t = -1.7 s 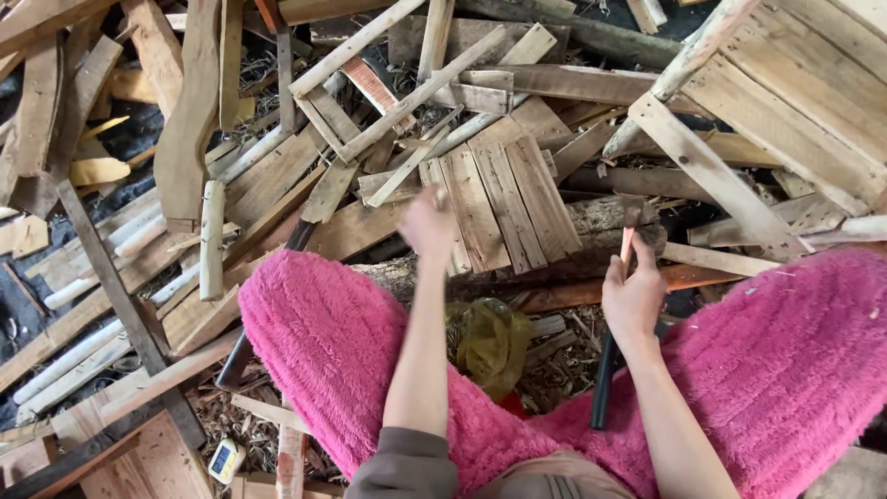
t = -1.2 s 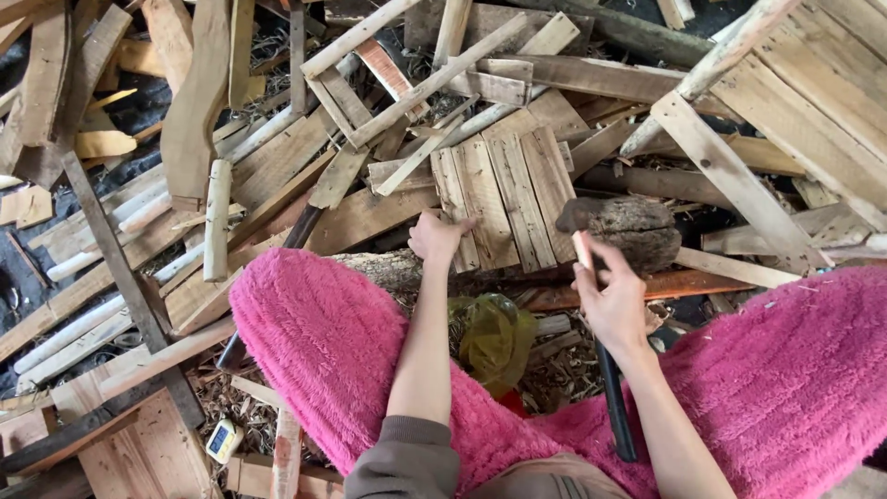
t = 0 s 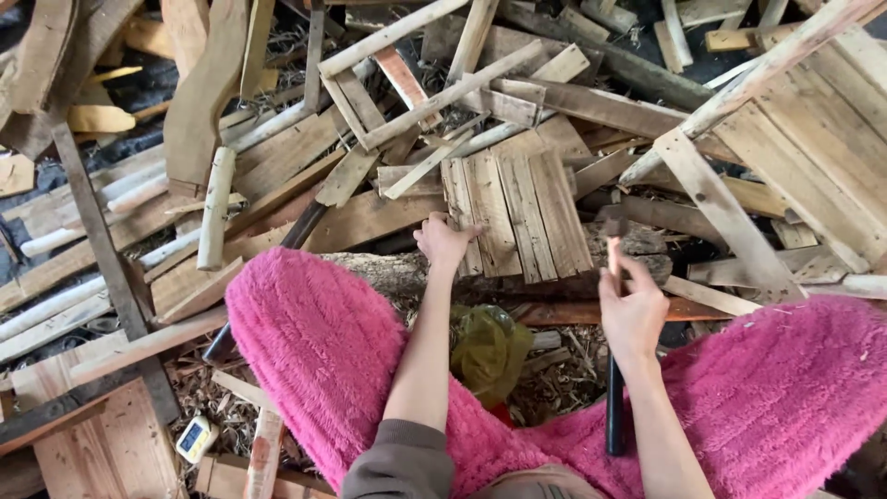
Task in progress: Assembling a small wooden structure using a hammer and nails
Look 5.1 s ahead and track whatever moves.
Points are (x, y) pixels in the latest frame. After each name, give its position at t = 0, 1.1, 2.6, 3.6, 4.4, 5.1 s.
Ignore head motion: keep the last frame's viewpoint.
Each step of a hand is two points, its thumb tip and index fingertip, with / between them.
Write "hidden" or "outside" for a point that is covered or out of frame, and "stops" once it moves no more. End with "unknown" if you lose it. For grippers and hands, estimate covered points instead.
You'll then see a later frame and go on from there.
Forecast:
small slatted wooden panel: (516, 216) (524, 157) (538, 207) (554, 201) (573, 223) (536, 246)
claw hammer with black grip: (614, 330) (585, 321) (585, 321) (585, 321) (585, 321) hidden
left hand: (481, 229)/(449, 220) (418, 173)/(412, 160) (466, 171)/(467, 166) (510, 249)/(499, 179) (475, 224)/(478, 217) (423, 183)/(448, 161)
right hand: (606, 275)/(614, 256) (628, 239)/(602, 237) (604, 265)/(597, 271) (599, 291)/(599, 287) (600, 295)/(606, 276) (599, 306)/(604, 268)

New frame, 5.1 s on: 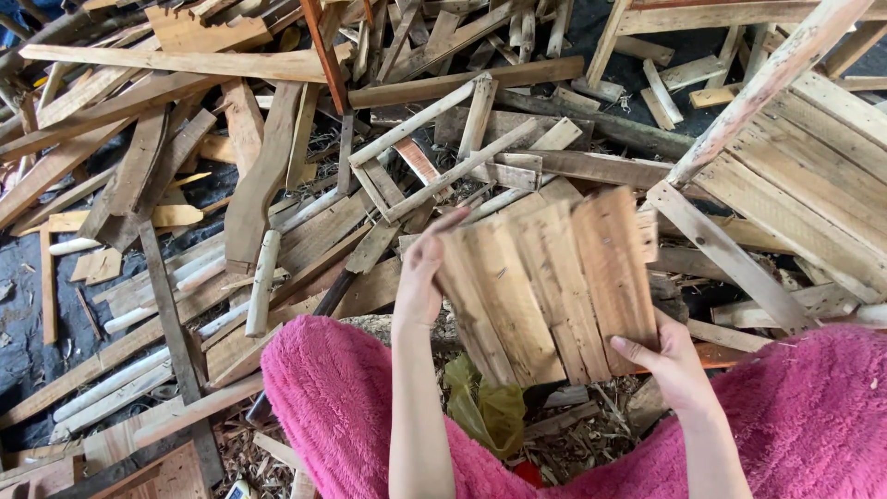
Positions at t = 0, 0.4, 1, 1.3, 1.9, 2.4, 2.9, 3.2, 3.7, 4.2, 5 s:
small slatted wooden panel: (546, 288) (545, 265) (507, 266) (504, 262) (522, 242) (513, 265) (525, 266) (536, 260) stops
claw hammer with black grip: hidden hidden (590, 342) (613, 346) (593, 365) (576, 359) (565, 347) (563, 332) (568, 295) (564, 277) (571, 295)
left hand: (438, 237)/(460, 218) (438, 217)/(427, 240) (455, 257)/(438, 253) (462, 261)/(440, 252) (499, 240)/(496, 241) (471, 266)/(458, 271) (516, 256)/(514, 242) (537, 251)/(521, 224) stops
right hand: (617, 346)/(619, 310) (689, 285)/(665, 285) (582, 339)/(609, 335) (622, 314)/(630, 316) (587, 331)/(594, 295) (578, 333)/(582, 296) (582, 326)/(581, 291) (591, 325)/(591, 290) (602, 298)/(596, 271) (603, 281)/(592, 256) (610, 298)/(602, 275)

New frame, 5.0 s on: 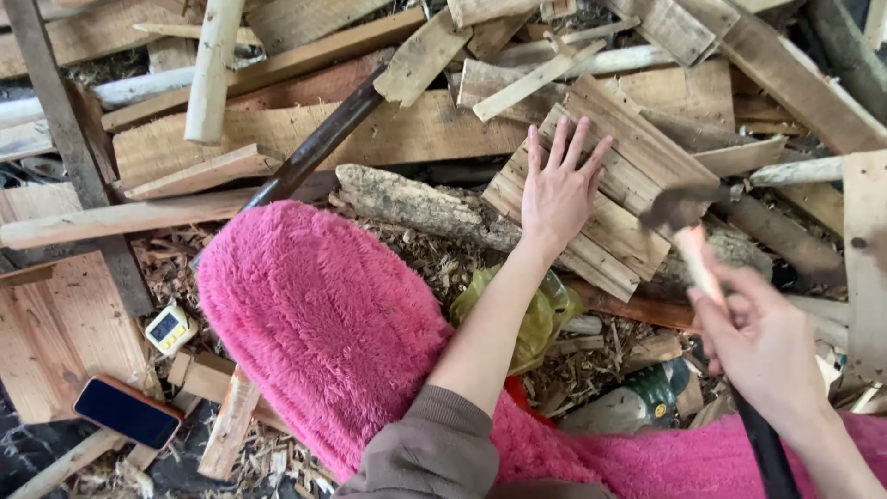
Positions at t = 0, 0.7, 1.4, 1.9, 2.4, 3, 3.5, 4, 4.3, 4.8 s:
small slatted wooden panel: (599, 187) (596, 186) (588, 182) (576, 208) (558, 216) (551, 216) (553, 218) (558, 211) (557, 214) (563, 205)
claw hammer with black grip: (732, 353) (727, 355) (721, 329) (658, 375) (637, 375) (615, 384) (638, 368) (627, 364) (647, 362) (647, 357)
left hand: (604, 172)/(608, 131) (599, 172)/(604, 130) (595, 172)/(601, 130) (575, 164)/(570, 146) (557, 165)/(558, 121) (548, 161)/(557, 131) (548, 160)/(557, 134) (553, 154)/(561, 128) stops
right hand: (699, 303)/(698, 263) (693, 302)/(681, 268) (701, 296)/(707, 255) (655, 331)/(672, 294) (634, 340)/(658, 319) (619, 330)/(622, 315) (651, 329)/(668, 315) (631, 324)/(645, 314) (651, 329)/(669, 315) (644, 330)/(648, 322)

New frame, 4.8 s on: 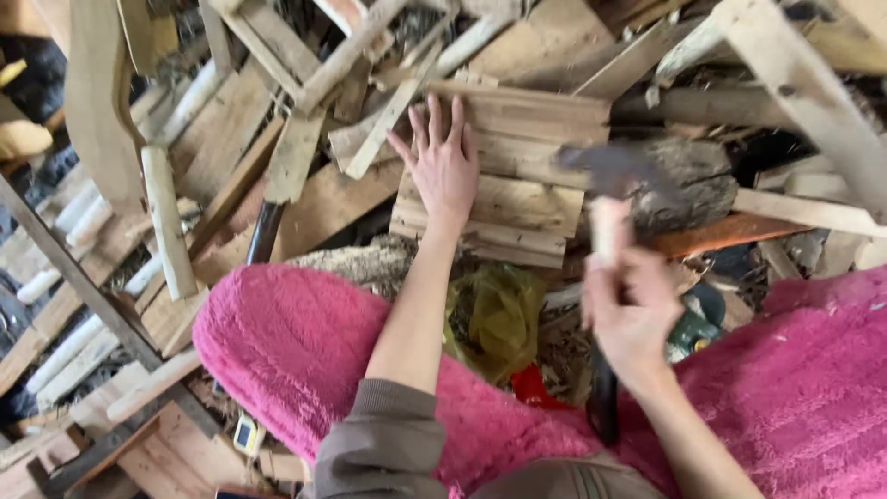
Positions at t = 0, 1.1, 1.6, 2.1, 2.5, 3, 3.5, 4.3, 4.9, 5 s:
claw hammer with black grip: (607, 294) (605, 312) (597, 310) (612, 283) (608, 296) (614, 290) (594, 303) (619, 308) (651, 259) (643, 244)
left hand: (466, 130)/(458, 102) (466, 132)/(462, 107) (467, 130)/(461, 105) (467, 123)/(461, 99) (470, 126)/(460, 97) (467, 126)/(460, 102) (466, 126)/(459, 101) (466, 123)/(429, 91) (458, 123)/(410, 102) (450, 121)/(412, 100)
right hand: (593, 269)/(596, 258) (589, 269)/(592, 253) (587, 268)/(592, 250) (601, 259)/(607, 246) (594, 268)/(604, 247) (592, 271)/(599, 258) (566, 266)/(565, 257) (604, 265)/(620, 230) (640, 220)/(660, 193) (626, 218)/(649, 189)

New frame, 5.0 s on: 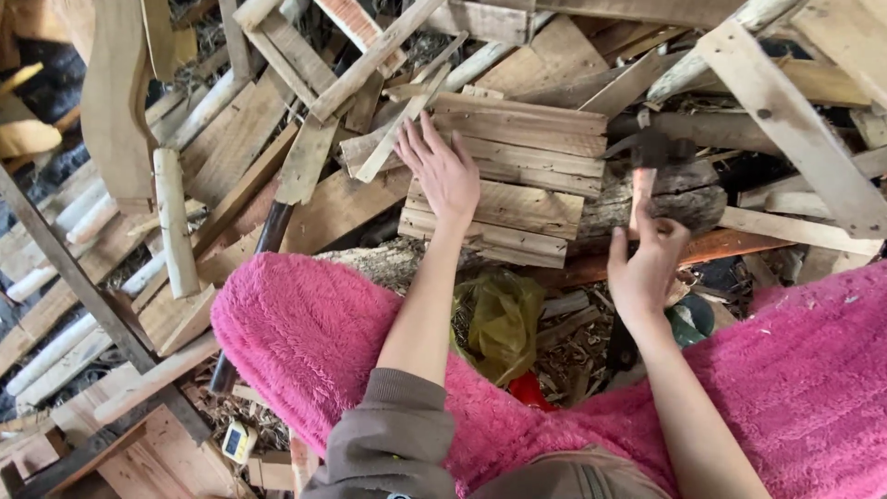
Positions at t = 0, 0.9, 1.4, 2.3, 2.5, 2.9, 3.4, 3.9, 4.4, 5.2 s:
claw hammer with black grip: (635, 252) (640, 226) (648, 249) (596, 306) (606, 307) (594, 313) (596, 319) (591, 312) (597, 316) (725, 230)
left hand: (457, 132)/(422, 111) (449, 124)/(421, 101) (459, 124)/(427, 107) (460, 127)/(420, 109) (460, 128)/(422, 109) (459, 122)/(424, 103) (454, 124)/(418, 103) (459, 128)/(422, 106) (460, 132)/(429, 107) (412, 156)/(411, 169)
right hand: (618, 229)/(639, 202) (541, 222)/(544, 191) (636, 231)/(669, 194) (574, 295)/(574, 270) (582, 292)/(582, 244) (566, 284)/(557, 255) (571, 293)/(563, 242) (567, 288)/(558, 268) (583, 293)/(581, 252) (617, 226)/(650, 191)

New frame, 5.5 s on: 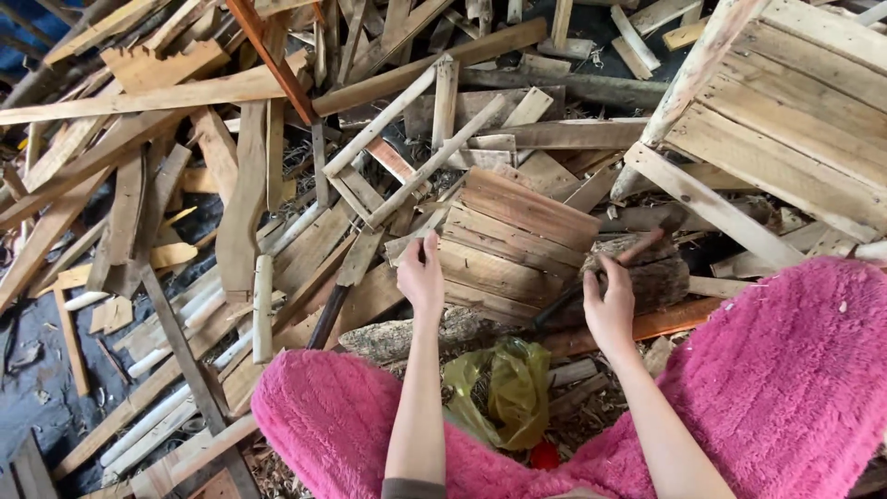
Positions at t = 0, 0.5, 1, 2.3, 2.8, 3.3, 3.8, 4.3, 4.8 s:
small slatted wooden panel: (513, 247) (477, 255) (527, 249) (554, 253) (563, 262) (863, 416) outside outside outside
left hand: (432, 234)/(435, 247) (357, 259)/(377, 273) (407, 237)/(419, 244) unknown
right hand: (588, 270)/(598, 251) (591, 275)/(578, 241) (658, 233)/(599, 230) (675, 257)/(644, 243) (694, 270)/(664, 255) outside outside outside outside

